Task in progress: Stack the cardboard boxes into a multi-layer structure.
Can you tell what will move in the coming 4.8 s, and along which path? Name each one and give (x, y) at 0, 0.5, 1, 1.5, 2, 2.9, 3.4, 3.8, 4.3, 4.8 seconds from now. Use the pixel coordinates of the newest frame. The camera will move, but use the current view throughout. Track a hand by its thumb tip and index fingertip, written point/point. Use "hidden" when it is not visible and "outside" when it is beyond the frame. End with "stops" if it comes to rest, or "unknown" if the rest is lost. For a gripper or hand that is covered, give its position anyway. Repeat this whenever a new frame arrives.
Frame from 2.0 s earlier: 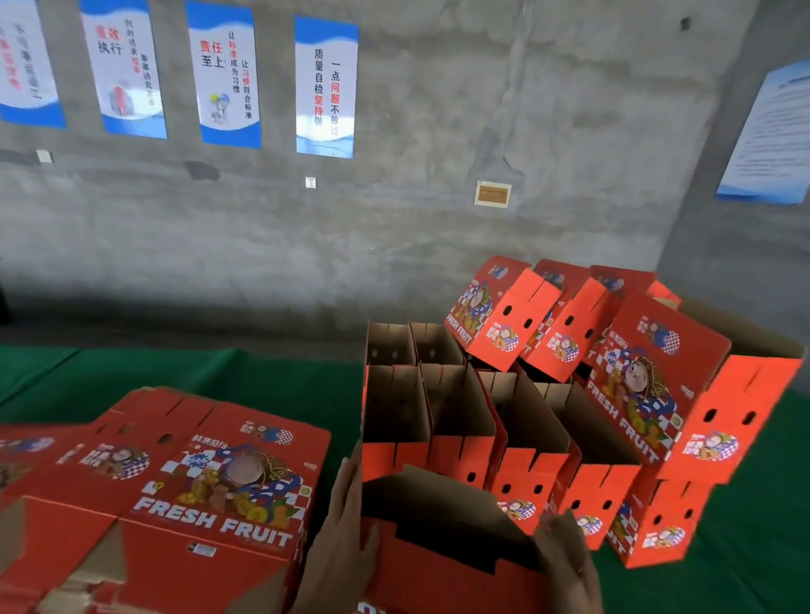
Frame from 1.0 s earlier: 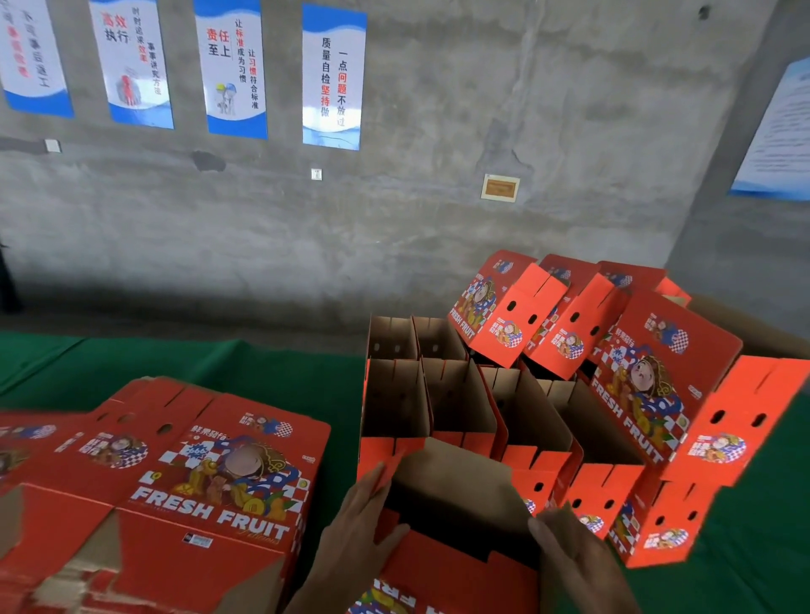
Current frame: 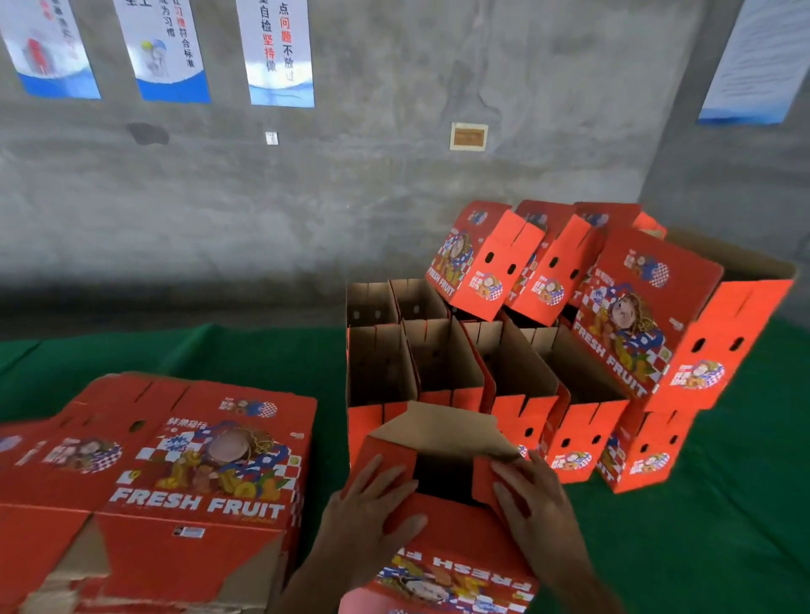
red FRESH FRUIT cardboard box: (437, 525) (441, 532) (451, 535) (445, 528) (462, 520) (437, 556) (445, 348) (452, 234) (419, 220) (426, 253)
left hand: (424, 514)/(415, 473) (418, 525)/(410, 482) (417, 522)/(413, 478) (391, 504)/(390, 480) (414, 505)/(417, 465) (393, 483)/(397, 465) (351, 289)/(361, 278) (379, 298)/(368, 282) (408, 259)/(404, 247) (408, 266)/(414, 261)
right hand: (497, 493)/(493, 466) (497, 485)/(511, 469) (513, 481)/(525, 436) (465, 501)/(491, 460) (542, 455)/(523, 469) (530, 552)/(515, 578) (551, 400)/(535, 358) (457, 340)/(444, 297) (430, 280)/(419, 263) (426, 300)/(418, 278)

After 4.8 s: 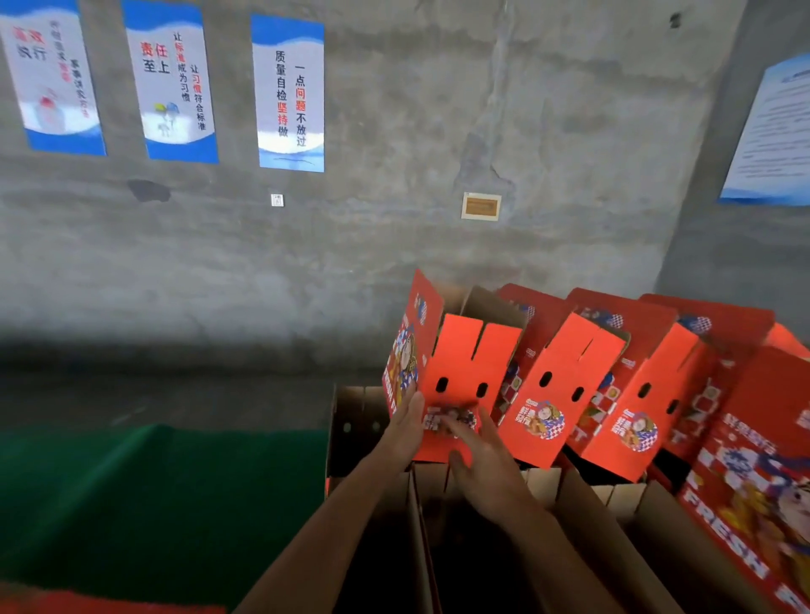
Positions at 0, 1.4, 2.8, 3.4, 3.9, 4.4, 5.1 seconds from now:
red FRESH FRUIT cardboard box: (101, 604) outside outside outside outside outside outside
left hand: (424, 390)/(431, 378) outside unknown
right hand: (452, 451)/(439, 412) outside unknown

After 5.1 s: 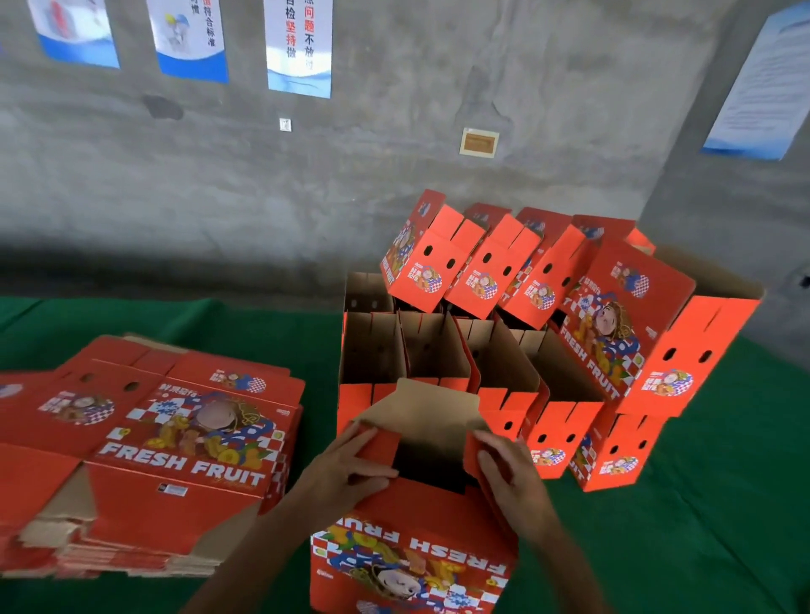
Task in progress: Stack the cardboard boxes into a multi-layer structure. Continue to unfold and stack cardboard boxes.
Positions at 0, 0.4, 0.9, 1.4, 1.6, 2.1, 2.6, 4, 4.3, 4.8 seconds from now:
red FRESH FRUIT cardboard box: (415, 506) (411, 511) (409, 522) (409, 515) (402, 512) (381, 507) (332, 363) (369, 225) (371, 249) (370, 251)
left hand: (385, 481)/(401, 468) (383, 476)/(381, 449) (369, 450)/(372, 436) (369, 456)/(373, 429) (364, 455)/(368, 426) (325, 453)/(333, 424) (231, 330)/(237, 296) (335, 243)/(330, 263) (335, 261)/(339, 281) (289, 308)/(284, 290)
right hand: (481, 456)/(472, 435) (458, 469)/(487, 412) (429, 482)/(453, 444) (503, 455)/(487, 473) (484, 511)/(475, 518) (474, 502)/(453, 494) (439, 378)/(426, 345) (367, 267)/(369, 239) (365, 281)/(366, 259) (334, 309)/(337, 288)

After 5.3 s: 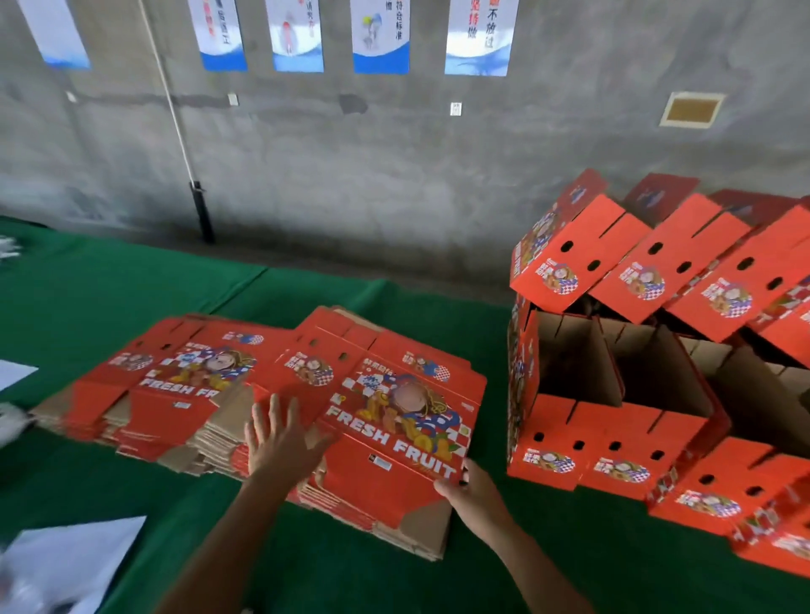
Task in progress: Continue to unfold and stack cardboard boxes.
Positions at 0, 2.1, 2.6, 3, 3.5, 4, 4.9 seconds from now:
red FRESH FRUIT cardboard box: (354, 418) hidden hidden hidden (675, 609) (685, 607) outside

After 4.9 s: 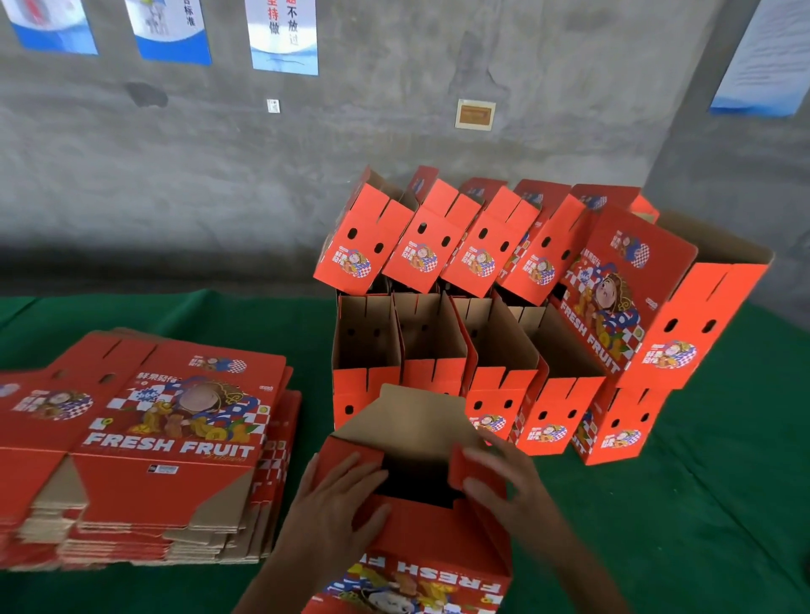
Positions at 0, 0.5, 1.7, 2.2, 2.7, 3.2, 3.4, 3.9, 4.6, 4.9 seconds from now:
red FRESH FRUIT cardboard box: (411, 513) (413, 532) (374, 526) (363, 488) (391, 307) (564, 215) (595, 239) (586, 286) (589, 292) (589, 292)
left hand: (387, 506)/(389, 468) (344, 496)/(355, 488) (325, 467)/(324, 438) (310, 422)/(313, 412) (334, 267)/(340, 234) (517, 255)/(511, 233) (555, 257)/(556, 265) (566, 310)/(552, 297) (325, 387)/(324, 363) (143, 460)/(132, 425)
right hand: (465, 485)/(461, 453) (448, 489)/(456, 477) (469, 546)/(456, 524) (461, 498)/(442, 478) (490, 352)/(491, 316) (570, 304)/(560, 268) (598, 300)/(588, 273) (595, 336)/(589, 316) (359, 395)/(367, 376) (220, 462)/(236, 427)

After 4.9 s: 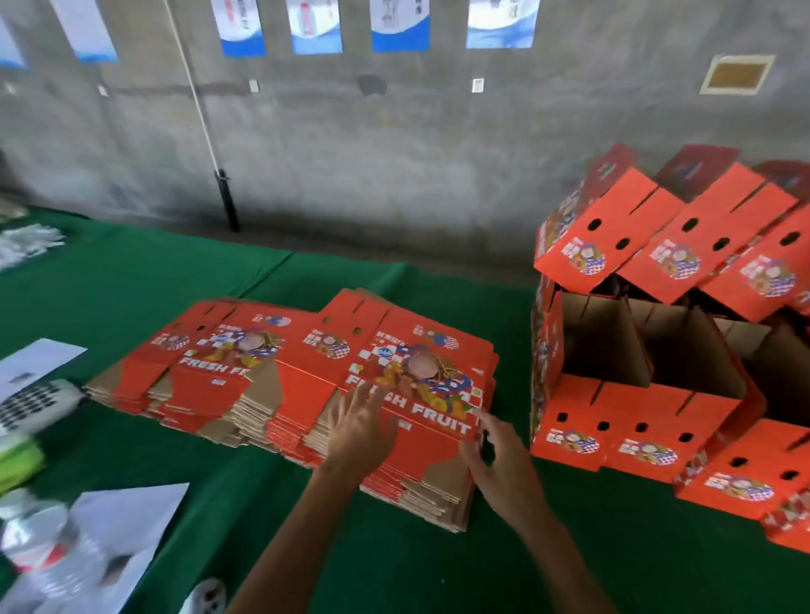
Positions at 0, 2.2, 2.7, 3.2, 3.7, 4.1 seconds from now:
red FRESH FRUIT cardboard box: (373, 386) hidden hidden (686, 580) (656, 567) (649, 561)

